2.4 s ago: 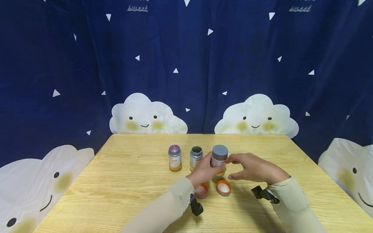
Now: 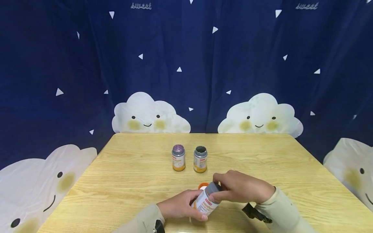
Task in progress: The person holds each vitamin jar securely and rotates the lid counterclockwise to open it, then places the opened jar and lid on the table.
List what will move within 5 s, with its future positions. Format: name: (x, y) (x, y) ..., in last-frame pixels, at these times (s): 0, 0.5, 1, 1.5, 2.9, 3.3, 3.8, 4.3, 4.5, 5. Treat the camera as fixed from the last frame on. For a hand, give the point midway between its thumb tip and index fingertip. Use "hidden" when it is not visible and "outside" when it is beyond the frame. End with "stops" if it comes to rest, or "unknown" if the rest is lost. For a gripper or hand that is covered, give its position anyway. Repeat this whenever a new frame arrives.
right hand: (215, 195) (213, 196) (213, 190) (215, 191) (215, 187) (217, 190) stops

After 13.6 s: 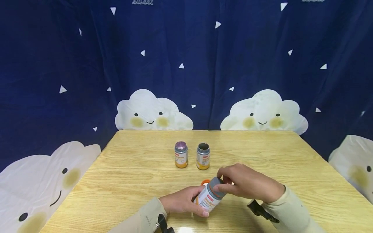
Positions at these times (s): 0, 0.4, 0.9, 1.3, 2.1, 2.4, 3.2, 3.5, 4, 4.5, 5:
vitamin jar with white and orange label: (208, 199) (208, 199) (208, 199) (208, 199) (208, 199) (209, 199) (209, 199) (209, 199) (209, 197) (203, 191) (183, 175)
gray jar lid with orange inner rim: (217, 186) (218, 187) (218, 186) (218, 186) (218, 187) (218, 187) (219, 186) (220, 185) (224, 179) (227, 169) (228, 162)
left hand: (213, 204) (213, 204) (213, 204) (213, 204) (213, 204) (213, 204) (213, 204) (213, 204) (213, 203) (207, 196) (187, 176)
right hand: (218, 186) (218, 188) (219, 188) (218, 186) (216, 188) (216, 189) (218, 190) (219, 189) (222, 183) (226, 171) (226, 162)

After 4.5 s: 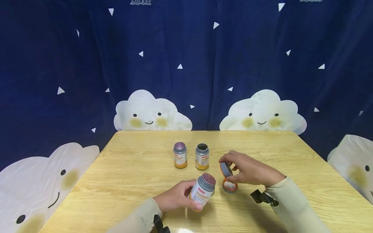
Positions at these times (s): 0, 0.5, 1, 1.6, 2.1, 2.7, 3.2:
vitamin jar with white and orange label: (202, 192) (182, 176) (178, 176) (178, 178) (178, 178) (178, 178) hidden
gray jar lid with orange inner rim: (226, 170) (227, 162) (222, 167) (224, 169) (224, 169) (224, 169) hidden
left hand: (206, 197) (186, 176) (183, 176) stops
right hand: (224, 171) (225, 163) (223, 167) stops

